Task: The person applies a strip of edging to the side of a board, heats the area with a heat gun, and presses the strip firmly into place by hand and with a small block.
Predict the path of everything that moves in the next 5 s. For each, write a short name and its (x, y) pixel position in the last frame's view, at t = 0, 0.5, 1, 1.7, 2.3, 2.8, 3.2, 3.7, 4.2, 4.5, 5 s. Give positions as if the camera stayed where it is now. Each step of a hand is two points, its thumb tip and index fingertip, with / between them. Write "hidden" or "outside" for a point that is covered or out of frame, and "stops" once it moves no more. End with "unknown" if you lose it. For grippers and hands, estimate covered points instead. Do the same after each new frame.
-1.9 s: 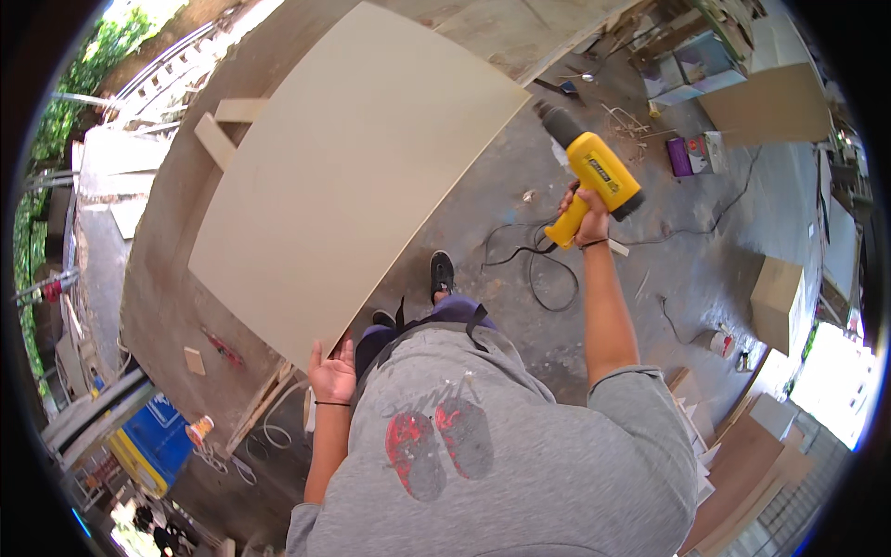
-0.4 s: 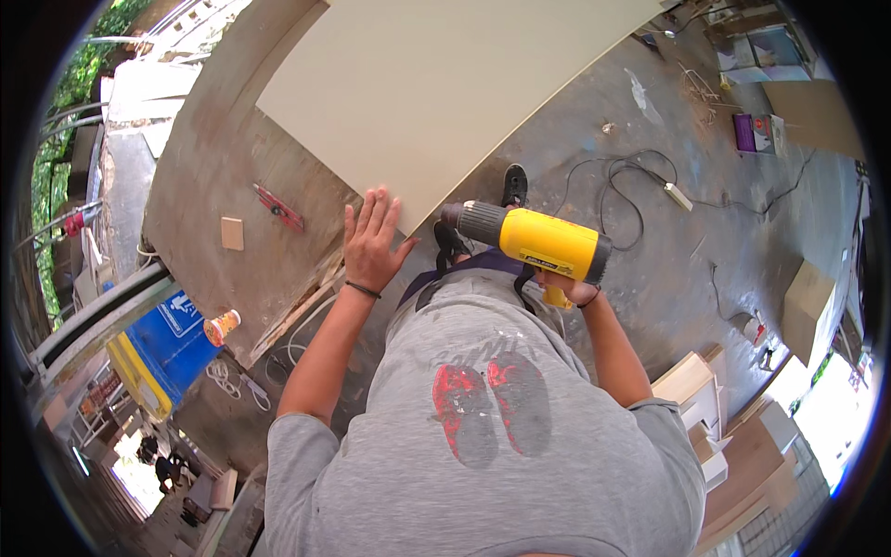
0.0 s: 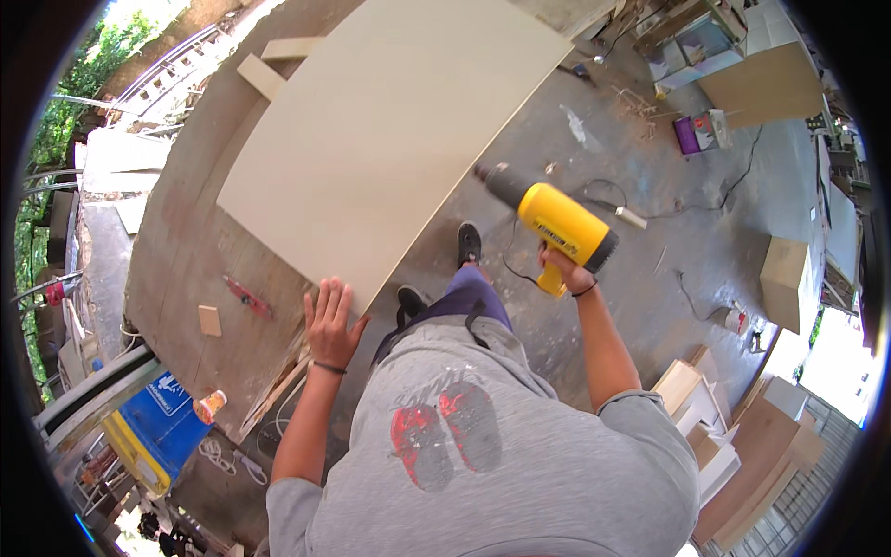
yellow heat gun: (557, 223) outside outside hidden hidden hidden hidden hidden hidden hidden hidden
small wooden block: (209, 320) (209, 320) (209, 320) (203, 320) (400, 339) (380, 303) (386, 284) (373, 292) (393, 290) (380, 315) (389, 283)
left hand: (365, 318)/(346, 287) (371, 326)/(339, 296) (344, 332)/(307, 337) (214, 316)/(198, 318) (375, 306)/(384, 279) (362, 216)/(350, 157) unknown
right hand: (544, 252)/(544, 241) (551, 17)/(558, 8) outside (510, 319)/(520, 307) (418, 332)/(420, 302) (387, 305)/(386, 293) (402, 290)/(401, 271) (377, 296)/(396, 280) (407, 271)/(404, 264) (375, 316)/(385, 305) (383, 297)/(394, 289)

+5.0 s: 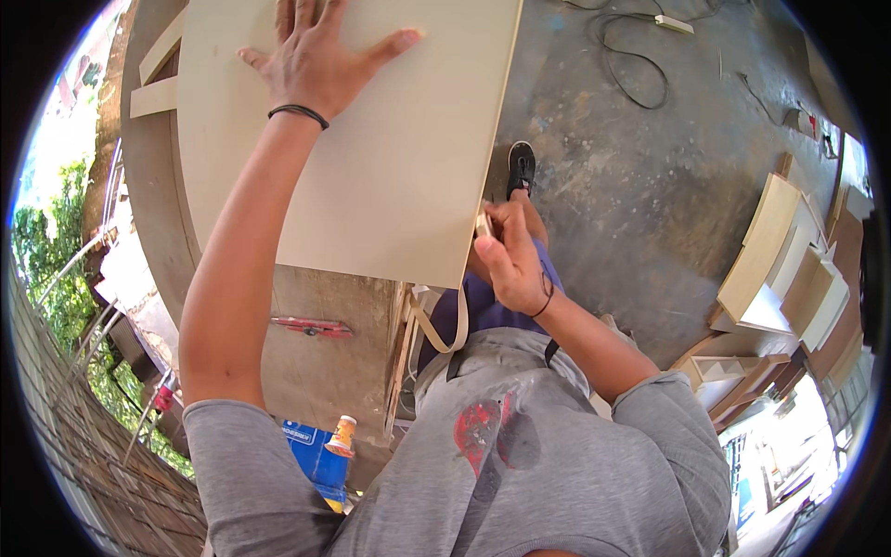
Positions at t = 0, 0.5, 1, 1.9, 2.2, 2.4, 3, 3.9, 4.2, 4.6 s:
small wooden block: (483, 226) (495, 173) (505, 117) (496, 146) (520, 70) outside outside outside outside hidden
left hand: (410, 42)/outside (410, 41)/outside (407, 51)/outside outside outside (461, 4)/outside (468, 10)/outside outside outside outside
right hand: (479, 240)/(486, 220) (482, 202)/(488, 189) (488, 138)/(488, 128) (470, 159)/(479, 141) (499, 101)/(505, 97) (524, 26)/(528, 32) outside/(545, 7) (525, 20)/(520, 22) outside outside

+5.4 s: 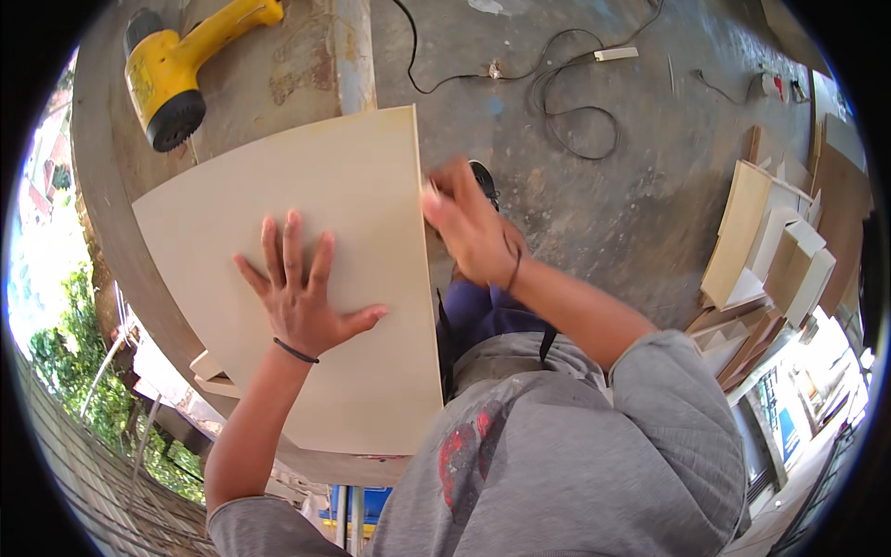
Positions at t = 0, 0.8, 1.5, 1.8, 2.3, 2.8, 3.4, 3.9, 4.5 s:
small wooden block: (430, 194) (420, 114) (552, 146) (482, 189) (329, 315) (328, 375) stops
red utility knife: (379, 457) (379, 457) (379, 457) (379, 457) (377, 449) (350, 479) (507, 118) (448, 104) (478, 111)
left hand: (383, 307)/(327, 228) (386, 310)/(329, 229) (352, 250)/(308, 225) (387, 382)/(362, 388) (382, 434)/(383, 439) (387, 423)/(358, 423) (217, 285)/(200, 298) (233, 296)/(211, 314) (233, 309)/(210, 323)
right hand: (423, 184)/(428, 182) (416, 116)/(423, 112) (563, 116)/(542, 99) (481, 169)/(445, 134) (305, 321)/(301, 305) (375, 433)/(361, 405) (546, 152)/(498, 73) (546, 138)/(488, 79) (557, 156)/(529, 102)

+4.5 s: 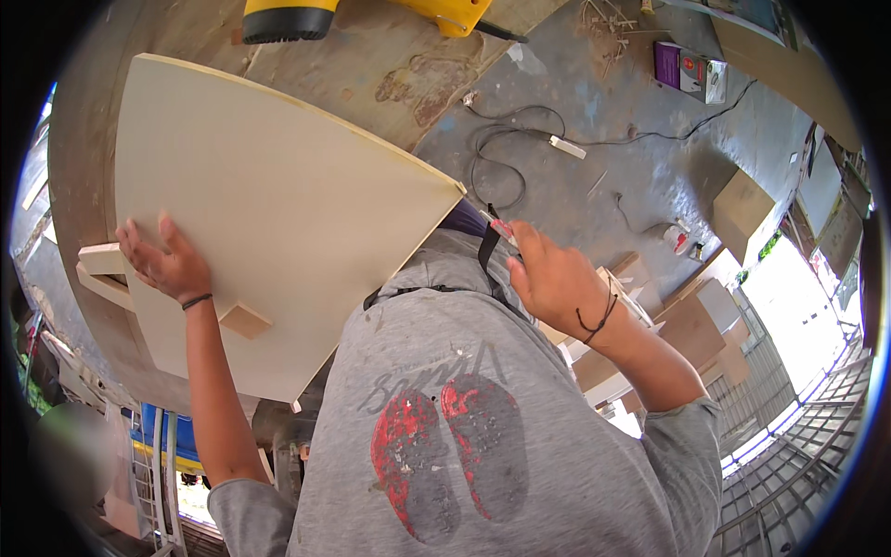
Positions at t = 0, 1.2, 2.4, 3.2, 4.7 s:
red utility knife: (500, 227) (498, 228) (495, 219) (494, 180) (358, 306)
large beige board: (265, 223) (265, 223) (265, 223) (265, 223) (239, 223)
left hand: (166, 216)/(131, 218) (162, 220)/(127, 221) (165, 220)/(130, 221) (166, 214)/(128, 215) (173, 333)/(180, 332)
right hand: (513, 268)/(520, 225) (510, 268)/(514, 232) (505, 255)/(509, 220) (496, 210)/(487, 177) (385, 253)/(380, 238)

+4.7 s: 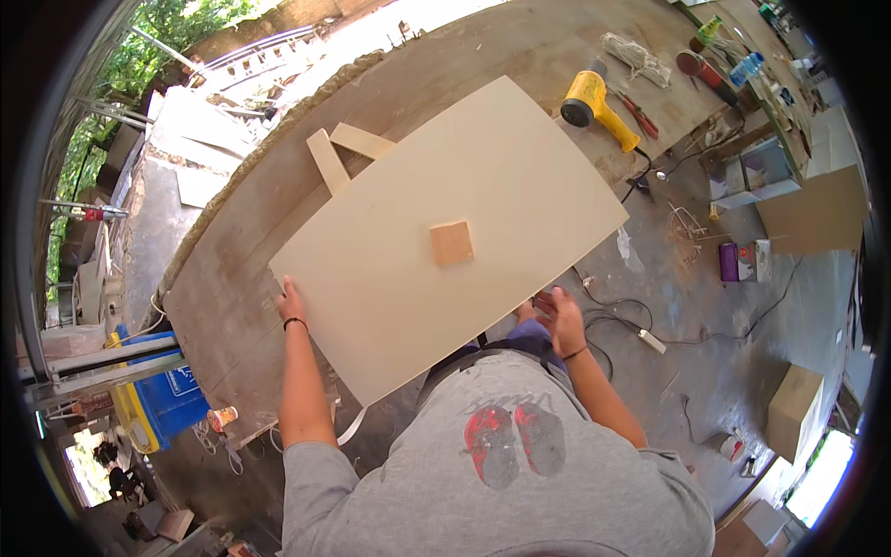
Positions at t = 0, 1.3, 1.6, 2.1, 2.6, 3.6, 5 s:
red utility knife: (543, 304) hidden hidden hidden hidden (608, 247) hidden
large beige board: (448, 237) (453, 238) (464, 233) (450, 226) (450, 215) stops
cream edging strip: (352, 426) (352, 426) (352, 426) (352, 426) (573, 326) (501, 343) (480, 346)
left hand: (299, 267)/(292, 282) (441, 386)/(450, 372) (466, 378)/(480, 366) (463, 365)/(481, 374) (577, 299)/(579, 264) (601, 253)/(581, 246) (598, 257)/(583, 245)
right hand: (569, 287)/(564, 285) (493, 143)/(513, 139) (528, 151)/(531, 147) (589, 289)/(588, 291) (605, 266)/(598, 263) (589, 271)/(590, 260) (570, 284)/(560, 273)

